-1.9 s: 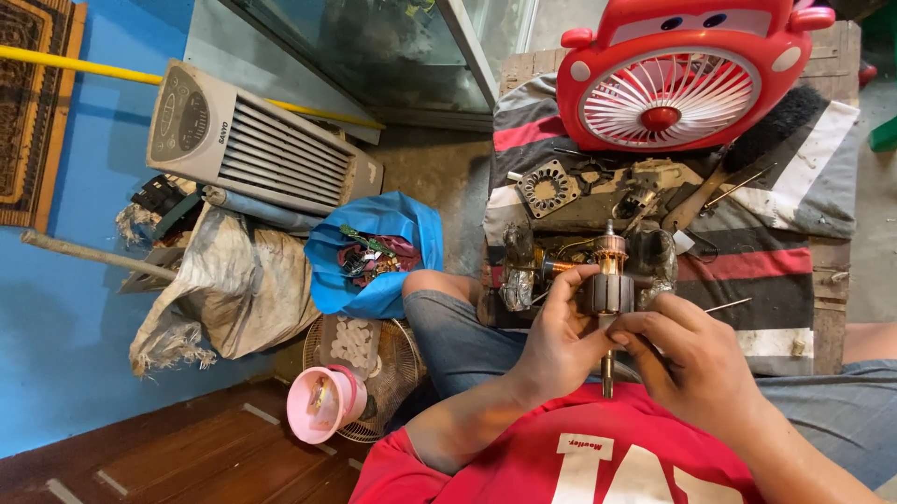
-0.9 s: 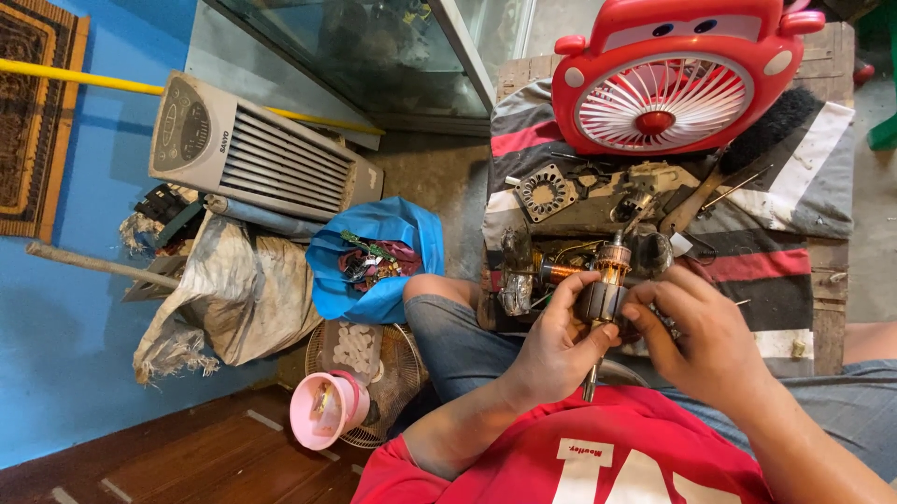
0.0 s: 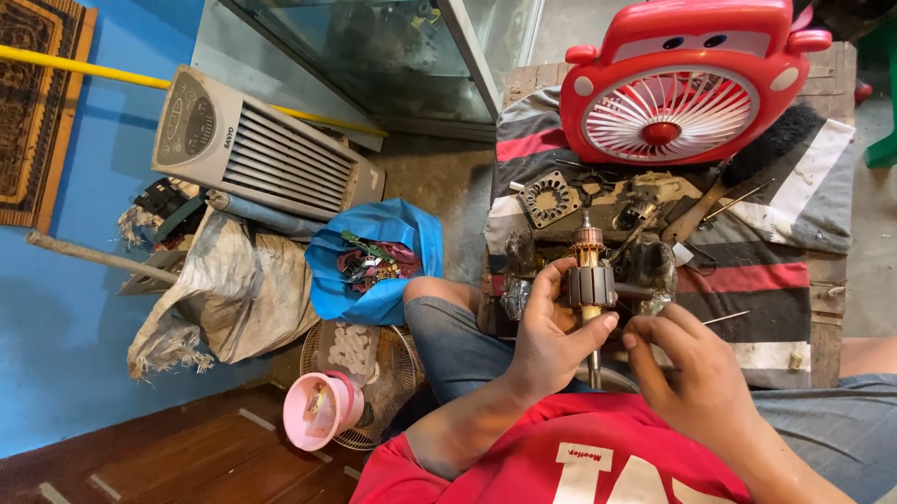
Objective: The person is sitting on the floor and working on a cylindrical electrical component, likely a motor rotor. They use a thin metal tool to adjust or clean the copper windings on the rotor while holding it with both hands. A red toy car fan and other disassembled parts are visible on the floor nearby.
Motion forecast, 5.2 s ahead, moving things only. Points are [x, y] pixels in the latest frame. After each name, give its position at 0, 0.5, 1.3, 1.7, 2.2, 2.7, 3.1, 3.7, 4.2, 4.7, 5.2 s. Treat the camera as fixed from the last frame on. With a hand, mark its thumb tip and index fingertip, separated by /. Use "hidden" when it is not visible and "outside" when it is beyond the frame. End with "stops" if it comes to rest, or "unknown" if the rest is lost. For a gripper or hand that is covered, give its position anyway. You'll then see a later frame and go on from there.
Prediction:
motor rotor with copper windings: [590, 287] [599, 289] [602, 287] [603, 297] [611, 310] [618, 319] stops
left hand: [611, 318]/[578, 264] [608, 323]/[585, 270] [595, 304]/[592, 275] [603, 317]/[597, 286] [619, 334]/[614, 304] [626, 347]/[614, 306] [621, 344]/[606, 301] [623, 343]/[607, 299] [623, 342]/[606, 299] [624, 345]/[608, 299] [626, 341]/[612, 289]
right hand: [633, 339]/[629, 336] [628, 352]/[623, 350] [627, 355]/[623, 353] [622, 362]/[618, 351] [634, 333]/[637, 294] [642, 295]/[635, 283] [649, 297]/[647, 286] [651, 318]/[649, 301] [649, 325]/[648, 309] [651, 326]/[650, 307] [640, 348]/[638, 333]

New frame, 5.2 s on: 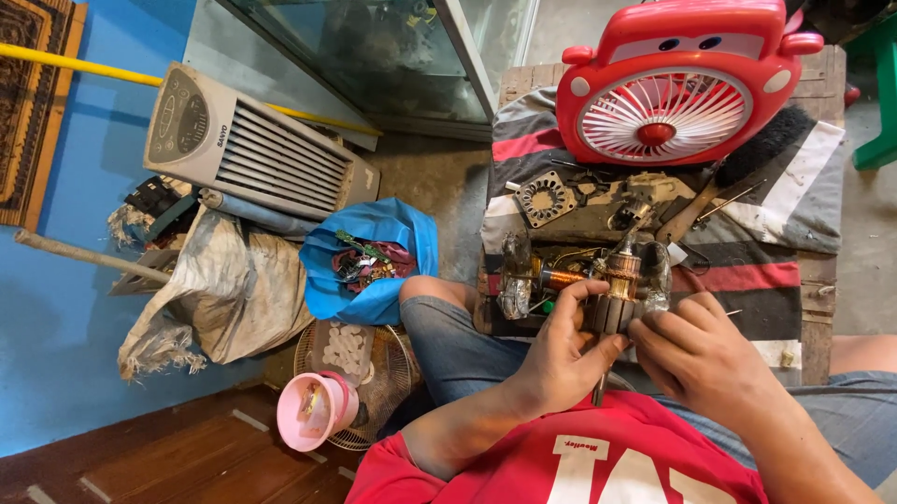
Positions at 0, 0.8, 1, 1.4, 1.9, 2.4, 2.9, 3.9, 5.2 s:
motor rotor with copper windings: [612, 314] [610, 306] [601, 295] [604, 292] [624, 316] [617, 321] [608, 324] [601, 330] [606, 300]
left hand: [621, 340]/[607, 289] [607, 325]/[594, 282] [602, 317]/[588, 280] [608, 321]/[592, 276] [625, 345]/[621, 297] [626, 347]/[612, 308] [615, 341]/[597, 279] [600, 342]/[588, 287] [608, 325]/[596, 282]
right hand: [635, 347]/[633, 332] [623, 366]/[659, 304] [626, 350]/[643, 320] [637, 344]/[627, 330] [652, 315]/[644, 306] [650, 305]/[652, 305] [645, 319]/[645, 315] [634, 337]/[632, 329] [635, 337]/[630, 331]

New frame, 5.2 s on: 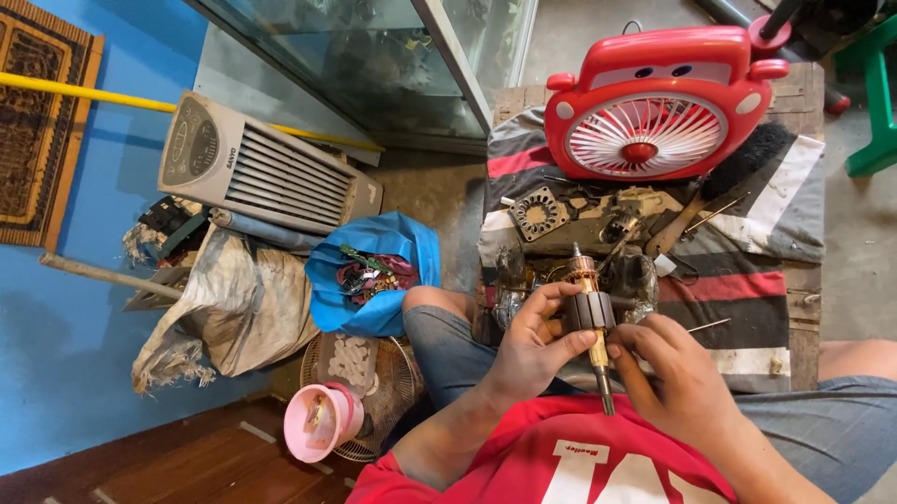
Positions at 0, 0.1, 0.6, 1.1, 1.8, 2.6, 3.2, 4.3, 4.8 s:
motor rotor with copper windings: [590, 311] [590, 309] [603, 325] [601, 340] [587, 309] [603, 332] [601, 342] [602, 330] [605, 343]
left hand: [592, 334]/[581, 294] [593, 335]/[583, 293] [603, 353]/[597, 307] [598, 366]/[601, 323] [589, 331]/[578, 293] [601, 360]/[596, 315] [595, 366]/[599, 323] [603, 358]/[597, 313] [597, 368]/[596, 322]
right hand: [617, 346]/[613, 340] [615, 347]/[611, 340] [635, 331]/[633, 327] [637, 317]/[633, 313] [613, 345]/[611, 335] [634, 326]/[631, 320] [634, 318]/[629, 311] [631, 343]/[626, 339] [639, 328]/[635, 325]

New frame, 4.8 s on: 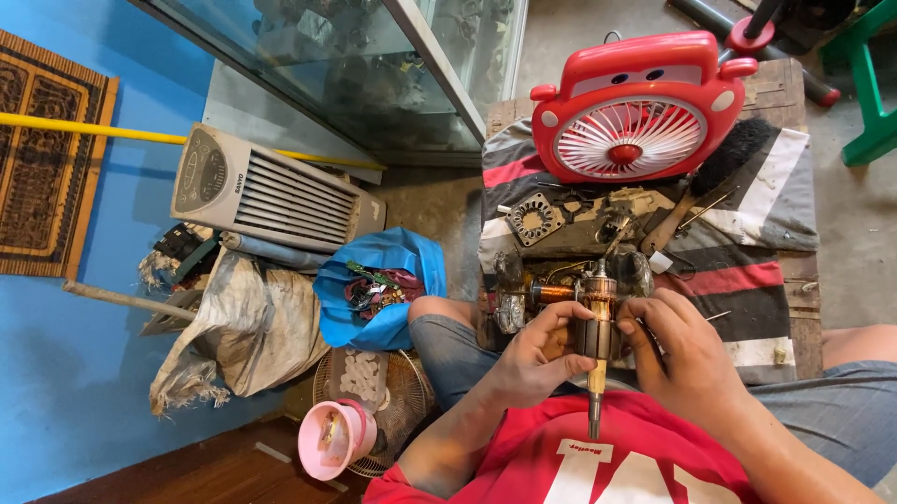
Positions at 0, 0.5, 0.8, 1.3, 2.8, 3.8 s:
motor rotor with copper windings: [598, 337] [588, 329] [576, 311] [551, 311] [585, 331] [597, 350]
left hand: [592, 362]/[590, 318] [583, 352]/[577, 311] [577, 332]/[563, 295] [552, 332]/[540, 297] [587, 358]/[579, 313] [600, 368]/[582, 325]
right hand: [630, 321]/[627, 318] [624, 319]/[621, 313] [608, 334]/[608, 328] [583, 364]/[577, 357] [616, 339]/[615, 349] [627, 323]/[627, 323]

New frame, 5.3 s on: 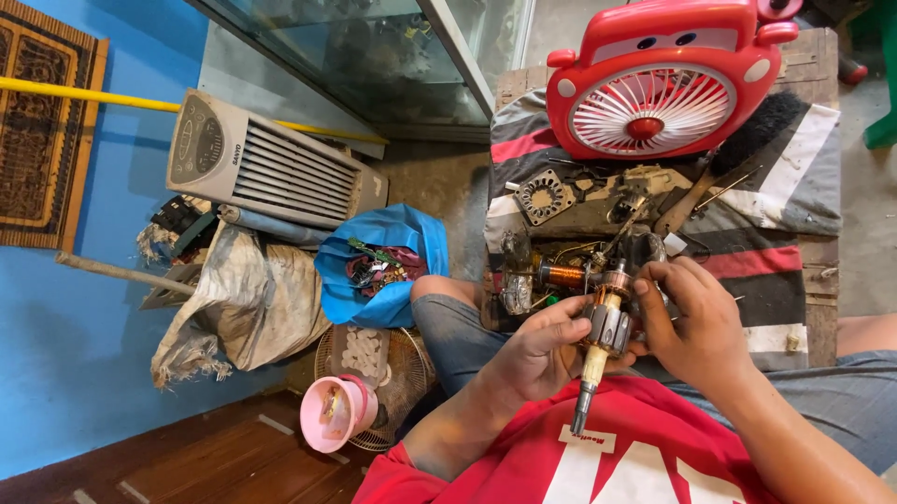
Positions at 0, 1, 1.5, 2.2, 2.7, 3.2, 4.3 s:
motor rotor with copper windings: [607, 329] [594, 326] [593, 328] [593, 328] [588, 312] [588, 309] [609, 331]
left hand: [587, 324]/[618, 303] [581, 324]/[604, 284] [584, 330]/[597, 285] [587, 327]/[595, 281] [579, 312]/[584, 278] [581, 307]/[583, 276] [600, 333]/[606, 297]
right hand: [645, 281]/[644, 282] [628, 303]/[629, 298] [623, 312]/[622, 304] [633, 320]/[630, 307] [623, 334]/[618, 324] [611, 344]/[609, 341] [633, 323]/[635, 319]

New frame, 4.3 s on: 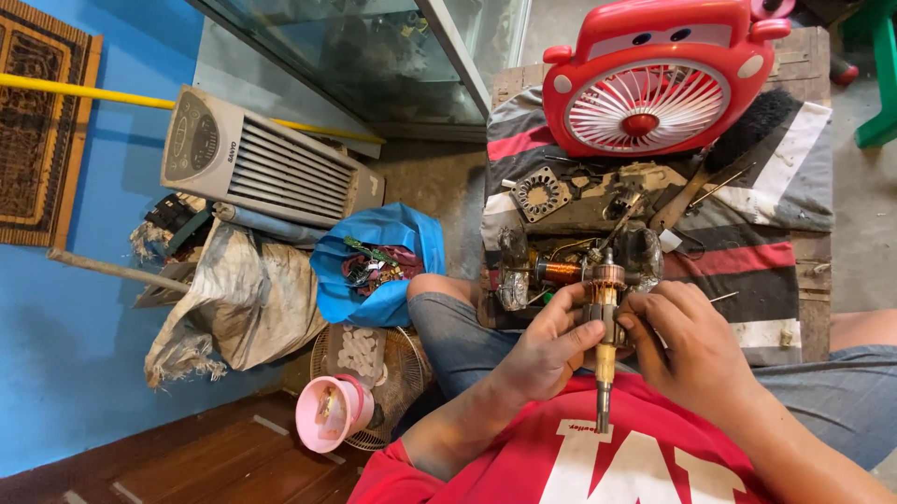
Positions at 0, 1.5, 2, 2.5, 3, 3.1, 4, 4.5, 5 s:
motor rotor with copper windings: [605, 325] [605, 336] [606, 345] [608, 348] [607, 349] [607, 349] [599, 336] [594, 346] [589, 359]
left hand: [597, 327]/[603, 292] [601, 341]/[591, 274] [603, 384]/[603, 278] [609, 385]/[604, 281] [607, 386]/[601, 285] [608, 387]/[602, 284] [602, 370]/[591, 267] [597, 378]/[587, 285] [593, 385]/[583, 296]
right hand: [630, 317]/[631, 313] [627, 289]/[625, 286] [625, 293]/[624, 291] [627, 292]/[626, 290] [629, 292]/[628, 293] [626, 293]/[624, 291] [626, 314]/[621, 304] [625, 340]/[621, 331] [620, 363]/[618, 352]

